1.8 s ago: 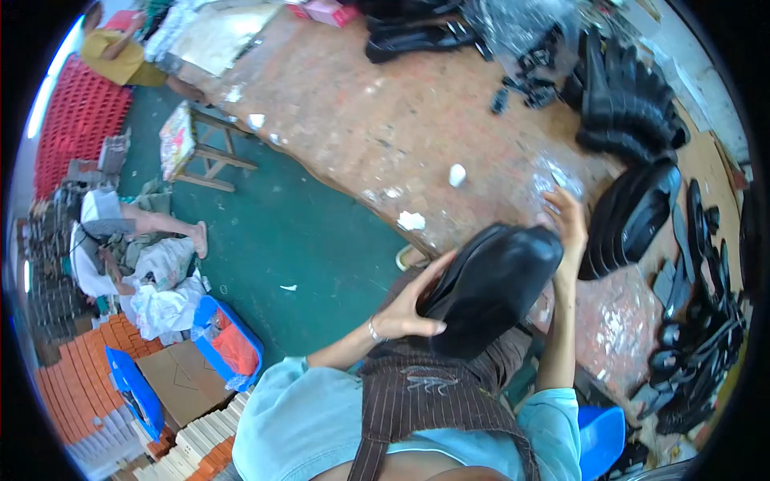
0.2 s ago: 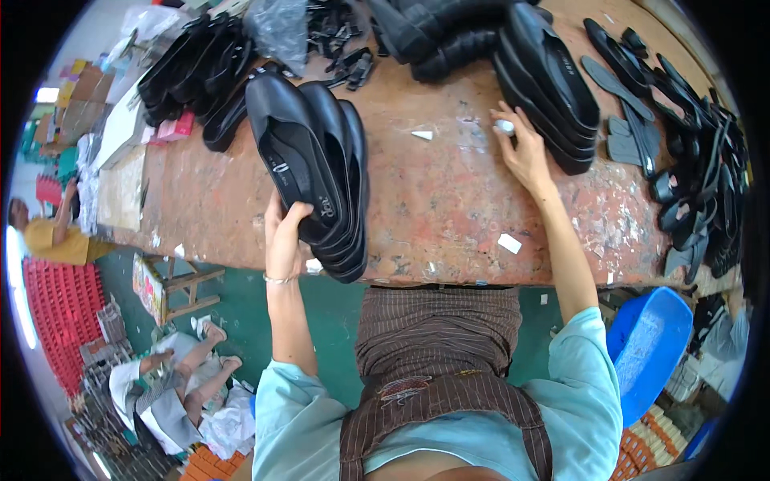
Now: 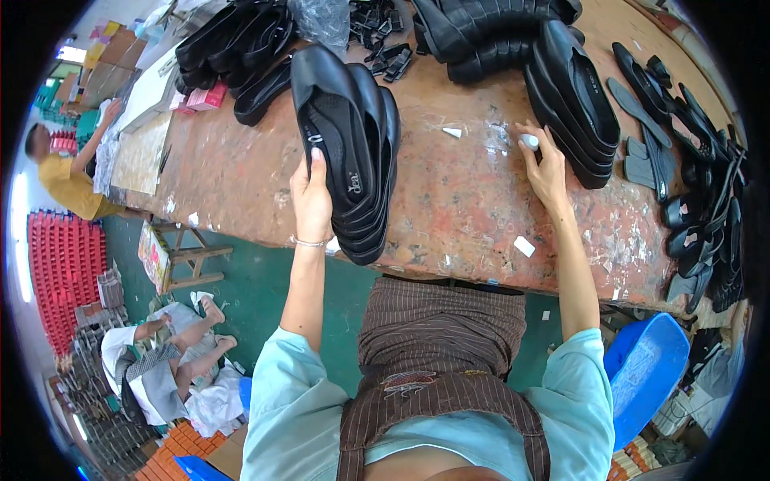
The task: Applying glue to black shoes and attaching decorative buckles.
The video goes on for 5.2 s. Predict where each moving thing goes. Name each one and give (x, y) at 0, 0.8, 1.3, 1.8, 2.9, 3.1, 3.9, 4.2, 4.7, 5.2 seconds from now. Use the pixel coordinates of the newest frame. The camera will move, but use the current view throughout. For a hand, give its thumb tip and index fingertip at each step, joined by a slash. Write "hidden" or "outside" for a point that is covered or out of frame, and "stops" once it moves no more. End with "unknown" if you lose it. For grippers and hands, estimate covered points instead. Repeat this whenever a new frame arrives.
stack of black shoes: (353, 162) (355, 203) stops
black shoe: (330, 130) (451, 226) (434, 239) (434, 239) (441, 267) (441, 271) stops
small white glue bottle: (529, 142) (551, 197) (550, 200) (550, 190) (503, 265) (487, 267) (475, 260) stops
left hand: (316, 150)/(326, 141) (437, 232)/(424, 198) (409, 65)/(392, 45) (487, 146)/(491, 122) (442, 256)/(450, 253) stops
right hand: (525, 141)/(522, 129) (544, 199)/(548, 188) (543, 200)/(547, 191) (540, 193)/(545, 180) (495, 272)/(500, 254) (484, 275)/(488, 258) (479, 268)/(479, 253) stops

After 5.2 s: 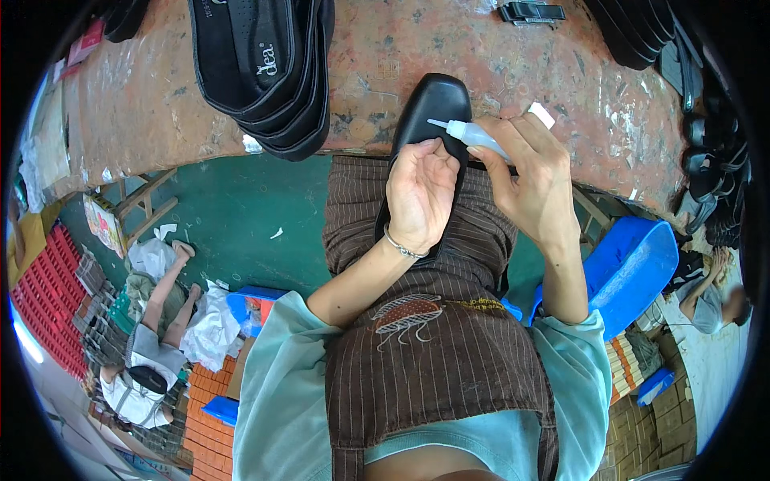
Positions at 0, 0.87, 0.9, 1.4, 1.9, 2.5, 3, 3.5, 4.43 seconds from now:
small white glue bottle: (474, 135) (474, 136) (475, 136) (489, 142) (564, 104) (620, 83) stops
black buckle strap: (533, 13) (533, 13) (533, 13) (533, 13) (533, 13) (533, 13) (517, 93) (519, 98) (440, 120)
left hand: (429, 137)/(438, 131) (427, 137)/(436, 132) (427, 137)/(436, 132) (427, 139)/(437, 134) (423, 144)/(432, 135) (410, 145)/(419, 141) (418, 142)/(426, 140) (420, 141)/(425, 142) (416, 143)/(436, 118)
right hand: (481, 147)/(484, 128) (484, 148)/(486, 133) (484, 148)/(486, 133) (495, 153)/(500, 139) (557, 118)/(555, 95) (585, 83)/(586, 48) (530, 93)/(531, 77) (526, 114)/(528, 84) (458, 138)/(458, 107)

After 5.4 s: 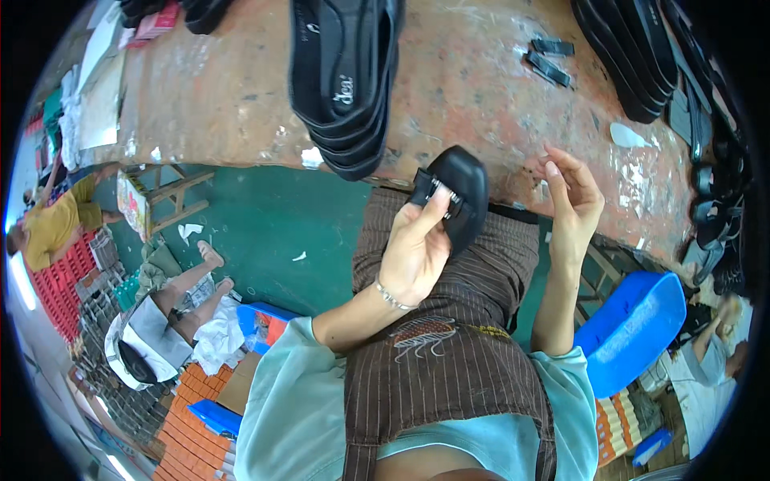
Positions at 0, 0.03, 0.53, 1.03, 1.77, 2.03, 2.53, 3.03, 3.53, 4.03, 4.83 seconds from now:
black shoe: (448, 210) (443, 211) (234, 169) (248, 102) (260, 105) stops
black shoe: (334, 58) (334, 58) (343, 23) (346, 8) (471, 136) (463, 167) (453, 184) stops
small white glue bottle: (627, 137) (627, 137) (627, 137) (627, 137) (627, 138) (622, 145) (508, 181) (498, 172) (496, 170) (496, 170) (512, 170)
black buckle strap: (438, 195) (431, 197) (201, 146) (242, 62) (245, 54) stops
left hand: (431, 189)/(445, 180) (421, 194)/(436, 182) (185, 148)/(198, 122) (227, 59)/(233, 56) (474, 112)/(469, 103) (465, 163)/(448, 157) (439, 167)/(455, 167) (442, 170)/(458, 161) (441, 170)/(464, 159) (443, 168)/(460, 160) (442, 168)/(459, 163)
right hand: (549, 166)/(546, 150) (547, 163)/(544, 149) (371, 63)/(420, 33) (401, 42)/outside (619, 141)/(638, 140) (608, 136)/(617, 130) (500, 193)/(509, 172) (496, 184)/(512, 177) (497, 183)/(512, 176) (498, 183)/(514, 177) (509, 185)/(523, 172)

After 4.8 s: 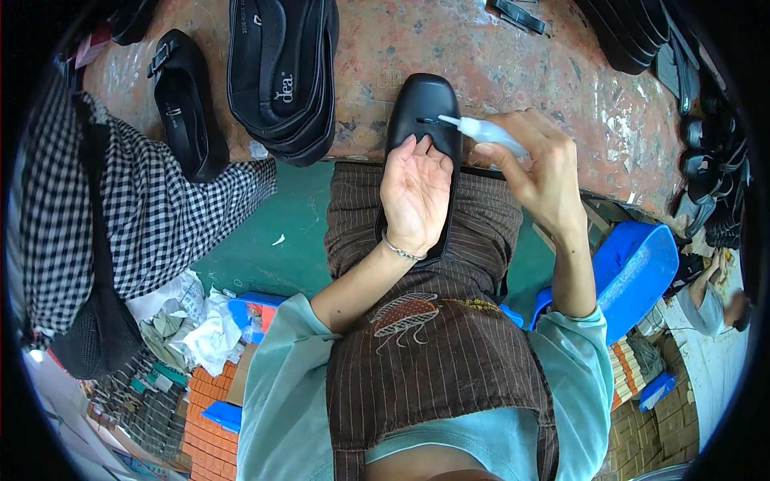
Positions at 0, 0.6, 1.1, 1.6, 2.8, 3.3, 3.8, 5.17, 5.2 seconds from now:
black shoe: (421, 150) (423, 155) (423, 153) (426, 145) (419, 151) (237, 217) (164, 97) (158, 112) (158, 112)
black shoe: (274, 57) (274, 57) (274, 57) (274, 57) (274, 57) (274, 57) (278, 17) (425, 153) (425, 150)
small white glue bottle: (486, 132) (609, 102) (609, 102) (609, 102) (609, 102) (609, 102) (609, 102) (605, 85) (605, 85)
black buckle strap: (517, 16) (517, 16) (515, 40) (514, 75) (425, 120) (186, 242) (121, 59) (128, 64) (128, 64)
left hand: (404, 138)/(424, 129) (400, 141)/(417, 138) (396, 139)/(413, 139) (401, 137)/(420, 132) (421, 120)/(434, 112) (192, 257)/(187, 204) (147, 63)/(154, 67) (427, 157)/(406, 156) (429, 161)/(407, 161)
right hand: (484, 148)/(498, 133) (619, 129)/(641, 123) (534, 33)/(527, 17) (522, 90)/(525, 63) (446, 140)/(445, 108) (506, 103)/(499, 93) (323, 32)/(351, 30) (585, 83)/(603, 84) (585, 82)/(602, 83)

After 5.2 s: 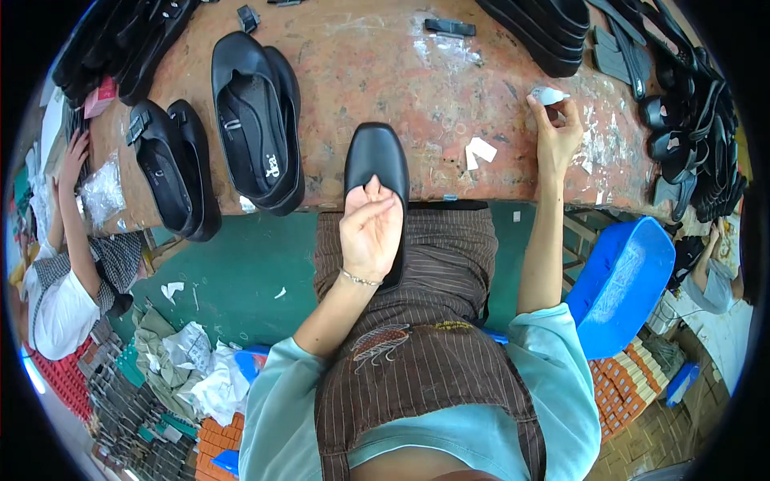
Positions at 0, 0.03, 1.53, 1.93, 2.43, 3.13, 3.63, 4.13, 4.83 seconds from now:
small white glue bottle: (549, 96) (548, 96) (409, 175) (405, 174) (406, 172) (413, 173) (410, 174) (403, 174) (522, 104)
left hand: (384, 197)/(365, 198) (386, 200)/(367, 202) (394, 208)/(381, 179) (395, 206)/(383, 179) (395, 205)/(386, 174) (393, 207)/(384, 179) (393, 206)/(387, 175) (396, 201)/(386, 182) (392, 207)/(373, 202)
right hand: (529, 100)/(547, 95) (528, 99)/(547, 95) (417, 184)/(417, 169) (417, 181)/(417, 168) (418, 180)/(421, 169) (425, 182)/(427, 171) (423, 182)/(427, 173) (415, 181)/(419, 173) (514, 109)/(522, 95)

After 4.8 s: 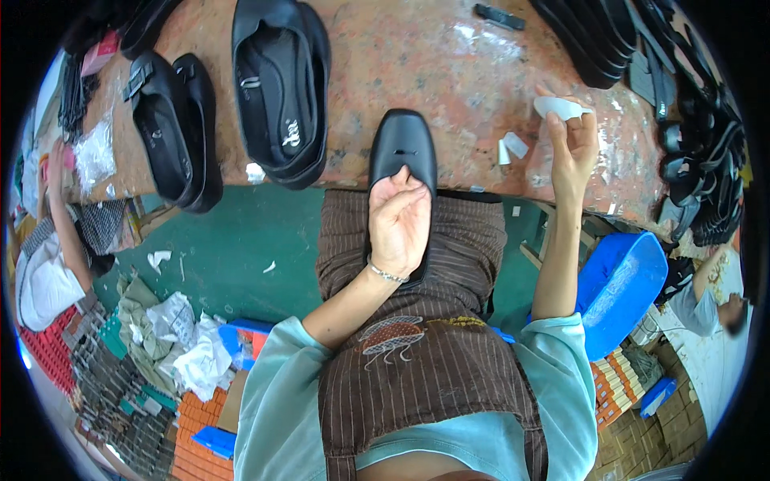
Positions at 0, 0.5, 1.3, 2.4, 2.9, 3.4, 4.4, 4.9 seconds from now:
black shoe: (402, 183) (397, 185) (403, 181) (399, 183) (327, 249) (167, 118) stops
black shoe: (273, 82) (273, 82) (273, 82) (273, 82) (273, 82) (308, 81) (421, 137) (421, 183)
small white glue bottle: (559, 108) (574, 108) (574, 108) (574, 108) (574, 108) (574, 108) (574, 108) (573, 117)
black buckle strap: (499, 17) (499, 17) (480, 97) (400, 153) (291, 267) (146, 80) (139, 78) (139, 78)
left hand: (416, 193)/(398, 186) (405, 193)/(392, 190) (391, 174)/(393, 176) (399, 158)/(411, 147) (276, 281)/(289, 232) (128, 88)/(151, 85) (407, 113)/(396, 111) (420, 192)/(403, 188)
right hand: (552, 112)/(561, 99) (570, 134)/(585, 105) (485, 115)/(501, 86) (423, 171)/(413, 134) (437, 99)/(424, 90) (359, 137)/(365, 99) (556, 150)/(578, 145) (556, 113)/(560, 110)

